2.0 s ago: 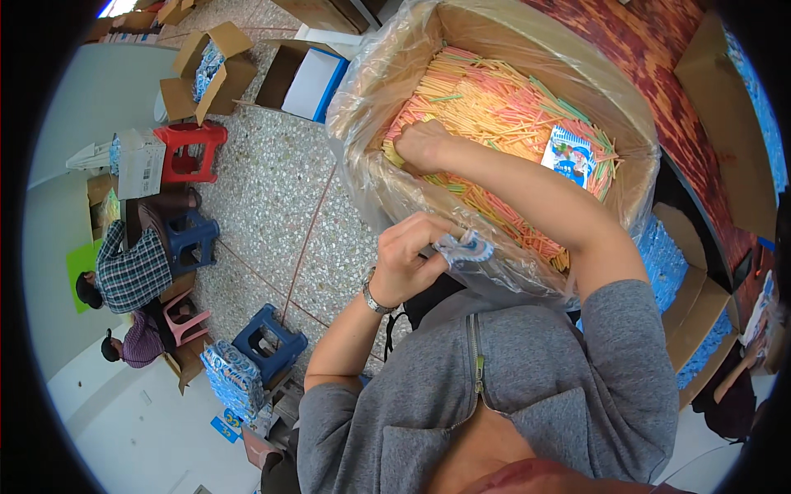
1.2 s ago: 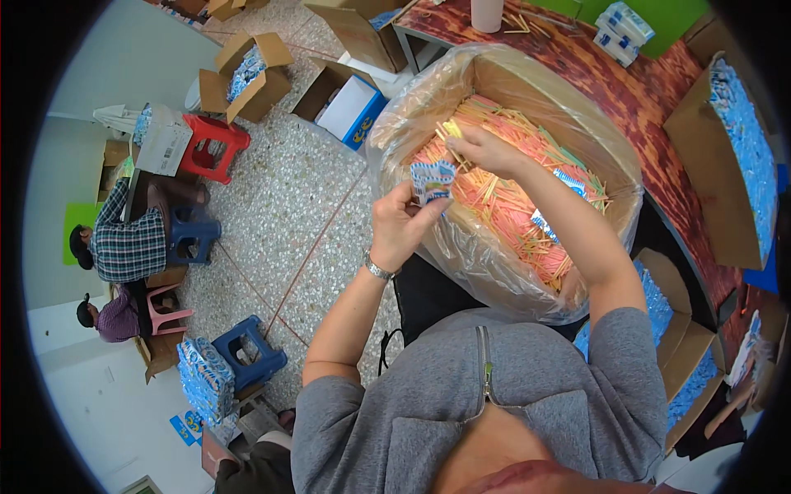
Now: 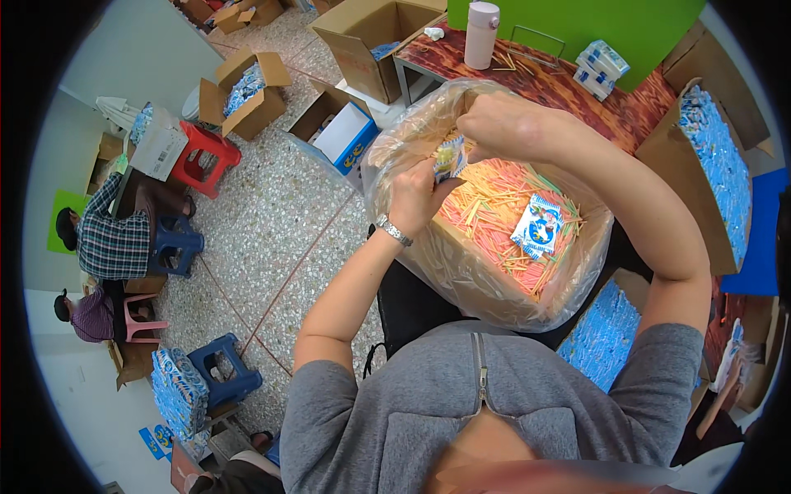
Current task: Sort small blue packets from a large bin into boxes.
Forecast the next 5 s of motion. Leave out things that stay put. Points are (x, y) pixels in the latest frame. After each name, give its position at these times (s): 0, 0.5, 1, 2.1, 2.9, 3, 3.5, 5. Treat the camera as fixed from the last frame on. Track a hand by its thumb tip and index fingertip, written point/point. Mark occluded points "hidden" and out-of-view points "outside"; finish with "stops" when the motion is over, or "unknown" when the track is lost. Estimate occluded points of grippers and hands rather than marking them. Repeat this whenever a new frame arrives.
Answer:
blue and white candy packet: (450, 159) (486, 155) (507, 148) stops
blue and white candy packet: (538, 226) (538, 226) (537, 226) (436, 146) (386, 162) (387, 161) (398, 129) (428, 138)
bunch of candy straws: hidden hidden hidden hidden hidden hidden (444, 188) (474, 206)
left hand: (457, 183)/(442, 171) (484, 162)/(481, 151) (500, 145)/(499, 139) (435, 155)/(428, 159) (390, 172)/(388, 161) (392, 171)/(389, 161) (407, 137)/(397, 151) (433, 147)/(419, 160)
right hand: (480, 160)/(484, 136) (500, 152)/(492, 128) (538, 217)/(543, 201) (440, 130)/(434, 127) (415, 200)/(413, 195) (414, 199)/(413, 196) (434, 175)/(435, 190) (478, 206)/(478, 200)

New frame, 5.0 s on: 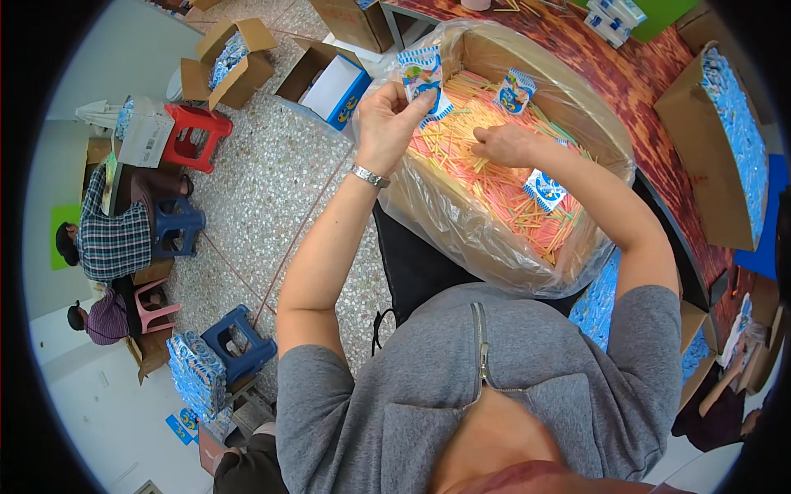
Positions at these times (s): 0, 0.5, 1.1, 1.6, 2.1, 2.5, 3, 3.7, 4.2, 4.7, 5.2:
blue and white candy packet: (424, 85) (479, 93) (471, 107) (473, 121) (482, 111) (509, 95) stops
blue and white candy packet: (545, 186) (545, 186) (545, 186) (545, 186) (545, 186) (545, 186) (556, 170) (525, 113) (432, 89) (393, 85) (386, 84)
bunch of candy straws: (481, 157) (489, 160) (502, 94) (504, 111) hidden hidden hidden hidden hidden hidden hidden
left hand: (431, 95)/(415, 111) (485, 105)/(477, 111) (473, 122)/(457, 114) (470, 130)/(452, 124) (483, 133)/(466, 125) (484, 116)/(474, 94) (485, 136)/(481, 120) (496, 115)/(500, 115) (431, 110)/(416, 117) (404, 106)/(386, 120) (403, 103)/(390, 116)
right hand: (485, 157)/(485, 150) (477, 155)/(476, 173) (500, 111)/(478, 76) (512, 132)/(481, 100) (504, 127)/(474, 66) (515, 90)/(515, 80) (550, 135)/(556, 118) (509, 87)/(508, 86) (448, 82)/(438, 73) (445, 120)/(445, 113) (425, 141)/(438, 115)

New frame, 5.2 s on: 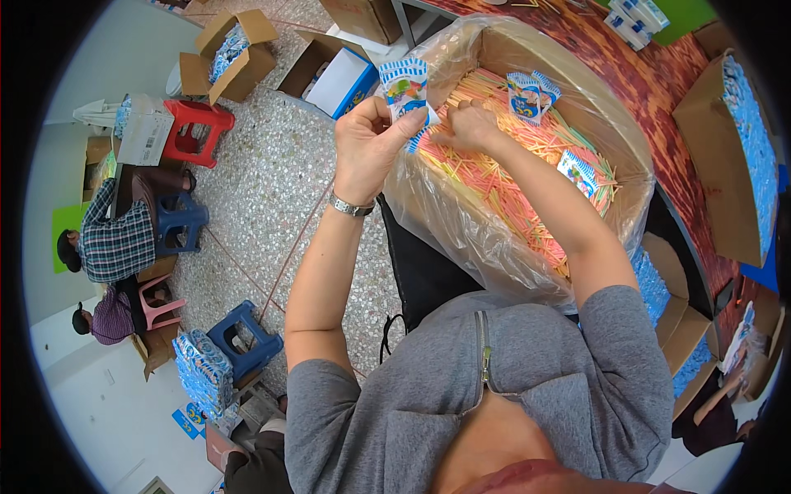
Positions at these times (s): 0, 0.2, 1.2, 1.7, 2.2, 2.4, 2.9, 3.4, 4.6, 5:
blue and white candy packet: (408, 99) (411, 99) (415, 95) (404, 91) (448, 62) (492, 85) (487, 97) (497, 117) (520, 103) (527, 101)
blue and white candy packet: (577, 173) (577, 173) (577, 173) (577, 173) (577, 173) (577, 173) (577, 173) (577, 173) (577, 173) (575, 190)
bunch of candy straws: hidden hidden hidden hidden (493, 159) (497, 166) (544, 115) (525, 113) hidden hidden
left hand: (422, 111)/(406, 125) (424, 113)/(408, 125) (427, 111)/(407, 125) (420, 105)/(401, 120) (461, 75)/(449, 88) (495, 97)/(481, 105) (490, 120)/(468, 119) (496, 136)/(473, 129) (515, 110)/(507, 92) (518, 103)/(515, 91)
right hand: (438, 143)/(452, 115) (434, 152)/(453, 118) (443, 132)/(450, 123) (447, 128)/(450, 120) (481, 133)/(477, 150) (486, 150)/(477, 166) (539, 135)/(539, 128) (528, 131)/(504, 81) (544, 113)/(552, 99) (584, 178)/(595, 172)

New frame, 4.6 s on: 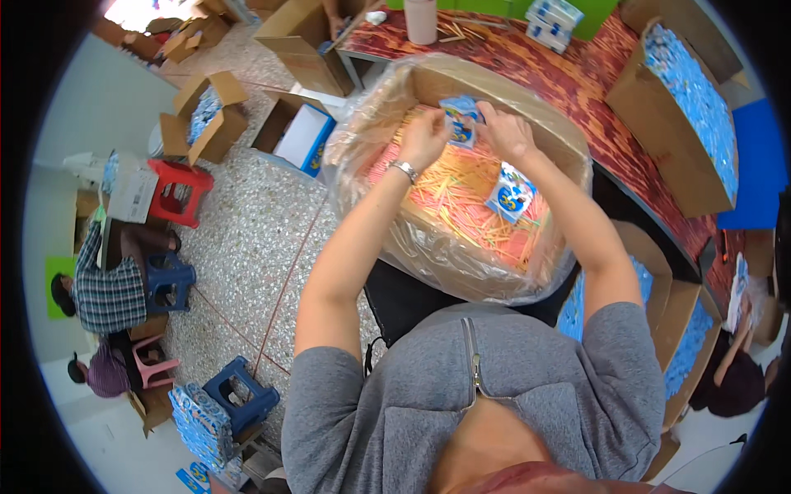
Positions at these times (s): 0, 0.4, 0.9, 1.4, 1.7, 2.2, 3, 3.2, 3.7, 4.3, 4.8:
blue and white candy packet: (512, 193) (520, 188) (521, 192) (530, 189) (544, 190) (522, 142) (384, 129) stops
left hand: (456, 130)/(448, 117) (454, 122)/(452, 114) (459, 135)/(456, 127) (498, 180)/(489, 164) (514, 194)/(505, 172) (487, 134)/(488, 140) (400, 138)/(384, 155) (407, 137)/(394, 150) (415, 139)/(406, 141) stops
right hand: (484, 129)/(490, 115) (534, 181)/(544, 173) (527, 170)/(533, 166) (531, 167)/(529, 156) (546, 168)/(546, 159) (489, 115)/(491, 110) (430, 179)/(427, 176) (444, 176)/(442, 175) (454, 191)/(424, 178) (431, 178)/(425, 172) (450, 170)/(449, 163)

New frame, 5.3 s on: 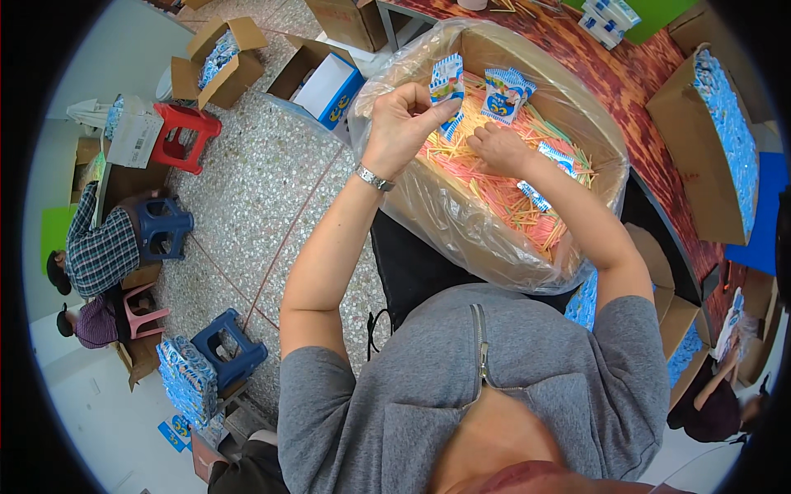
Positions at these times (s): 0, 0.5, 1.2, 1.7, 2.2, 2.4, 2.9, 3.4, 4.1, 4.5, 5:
blue and white candy packet: (447, 91) (449, 92) (453, 74) (507, 98) (510, 114) (511, 120) (509, 122) (511, 120) (518, 123) (518, 112) (527, 134)
bunch of candy straws: hidden hidden (485, 142) (510, 175) (546, 106) (536, 109) hidden hidden hidden hidden hidden
left hand: (457, 106)/(443, 110) (458, 106)/(445, 111) (465, 89)/(449, 98) (511, 115)/(498, 122) (509, 134)/(487, 133) (512, 145)/(487, 138) (509, 144)/(481, 141) (502, 141)/(484, 135) (507, 143)/(490, 136) (521, 153)/(506, 130) (523, 144)/(519, 128)
right hand: (483, 164)/(477, 143) (464, 164)/(476, 150) (475, 142)/(481, 152) (494, 150)/(483, 164) (547, 121)/(537, 89) (535, 131)/(517, 87) (540, 147)/(514, 99) (532, 150)/(528, 114) (542, 163)/(526, 116) (547, 144)/(516, 69) (548, 136)/(543, 115)

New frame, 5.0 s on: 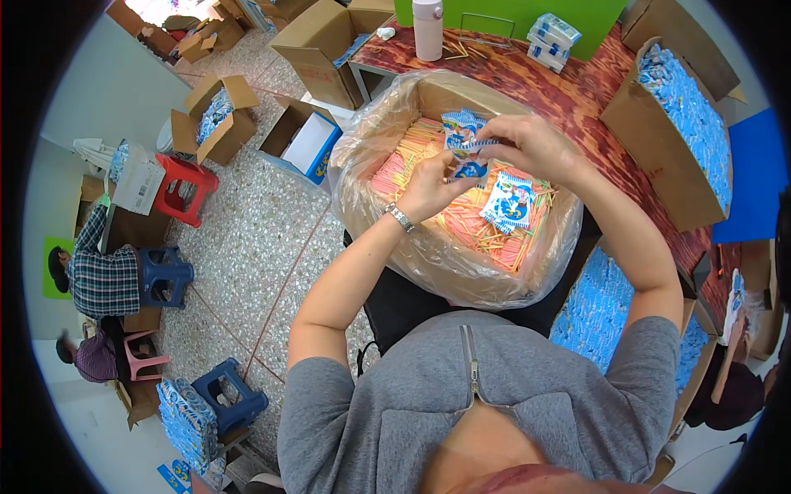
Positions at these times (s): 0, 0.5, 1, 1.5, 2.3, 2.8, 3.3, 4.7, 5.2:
blue and white candy packet: (470, 162) (462, 146) (470, 142) stops
blue and white candy packet: (508, 201) (508, 201) (508, 200) (491, 175) (430, 144) (417, 149) (421, 148) (436, 123) (460, 132)
left hand: (473, 173)/(468, 160) (444, 174)/(435, 159) (454, 182)/(452, 173) (475, 180)/(470, 170) (441, 157)/(421, 166) (428, 164)/(407, 174) (432, 162)/(412, 173) (447, 128)/(448, 127) (466, 143)/(455, 146)
right hand: (486, 159)/(480, 142) (482, 130)/(480, 124) (515, 187)/(515, 172) (508, 158)/(506, 153) (458, 189)/(459, 164) (453, 200)/(452, 180) (449, 196)/(450, 189) (450, 188)/(452, 199) (455, 184)/(449, 193)

